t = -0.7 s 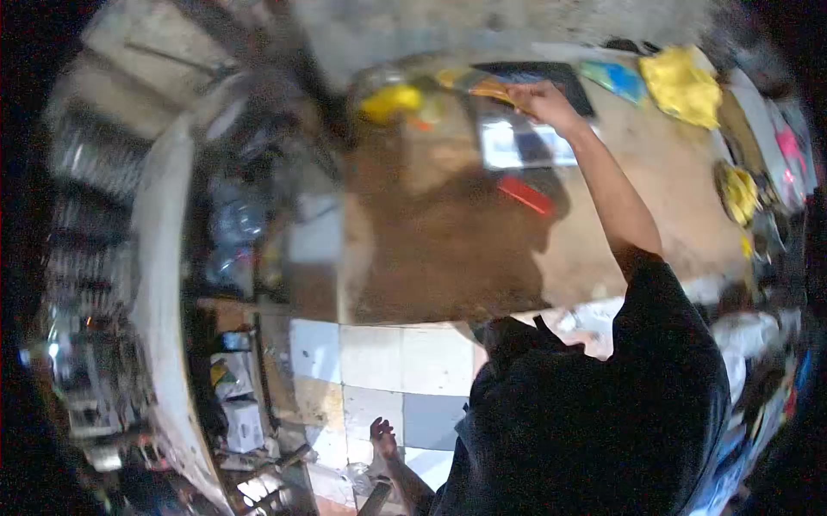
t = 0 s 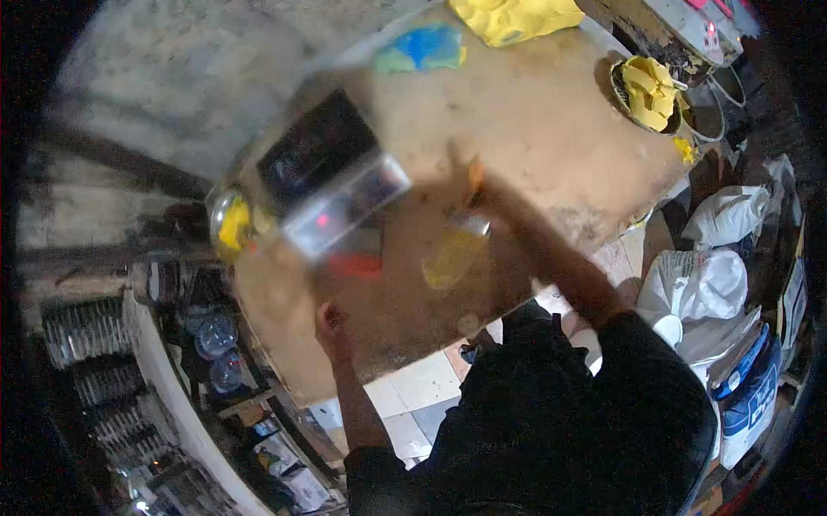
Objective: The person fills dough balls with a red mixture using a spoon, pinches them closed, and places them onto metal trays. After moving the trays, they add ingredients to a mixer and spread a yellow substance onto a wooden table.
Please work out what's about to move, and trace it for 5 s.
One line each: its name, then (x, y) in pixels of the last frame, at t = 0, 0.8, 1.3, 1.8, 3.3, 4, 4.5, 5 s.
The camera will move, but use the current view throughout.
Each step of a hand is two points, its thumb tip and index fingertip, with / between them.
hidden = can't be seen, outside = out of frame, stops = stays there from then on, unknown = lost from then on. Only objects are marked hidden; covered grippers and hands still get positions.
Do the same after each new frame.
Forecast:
orange-handled scraper: (474, 191) (541, 27) (623, 198) (618, 170) (423, 106) (413, 108) (459, 200) (571, 196)
red-handled dough scraper: (354, 263) (369, 258) (380, 245) (375, 250) (399, 230) (374, 225) stops
left hand: (340, 314)/(334, 310) (380, 267)/(365, 253) (360, 252)/(367, 239) (376, 262)/(365, 251) (390, 258)/(378, 245) (369, 263)/(353, 252) (317, 430)/(309, 427) (310, 434)/(303, 434)
right hand: (474, 178)/(472, 174) (533, 33)/(538, 33) (617, 212)/(624, 206) (602, 180)/(605, 179) (408, 109)/(407, 106) (403, 115)/(401, 107) (460, 195)/(464, 189) (545, 196)/(543, 197)

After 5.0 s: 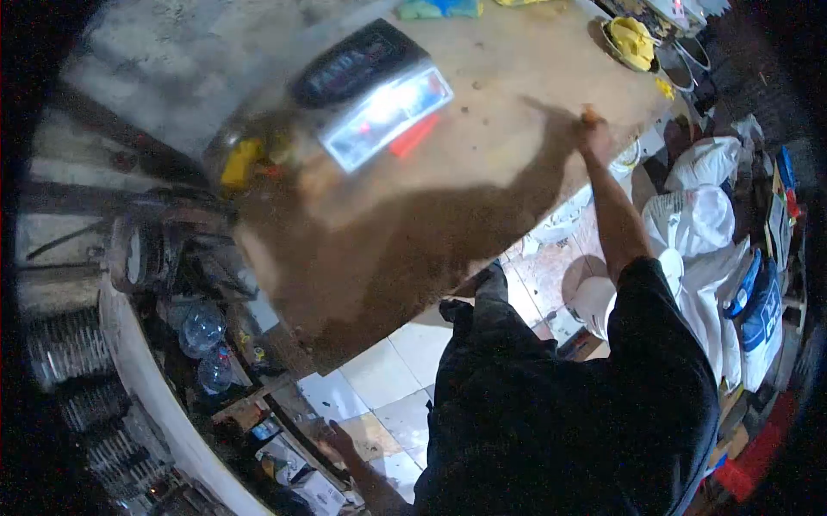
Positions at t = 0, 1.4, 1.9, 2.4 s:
orange-handled scraper: (585, 116) (520, 10) (519, 92) (375, 287)
left hand: (330, 416)/(321, 418) (394, 377)/(383, 377) (478, 454)/(470, 459) (403, 429)/(393, 431)
right hand: (564, 117)/(561, 120) (520, 14)/(523, 8) (517, 100)/(511, 98) (380, 291)/(372, 285)

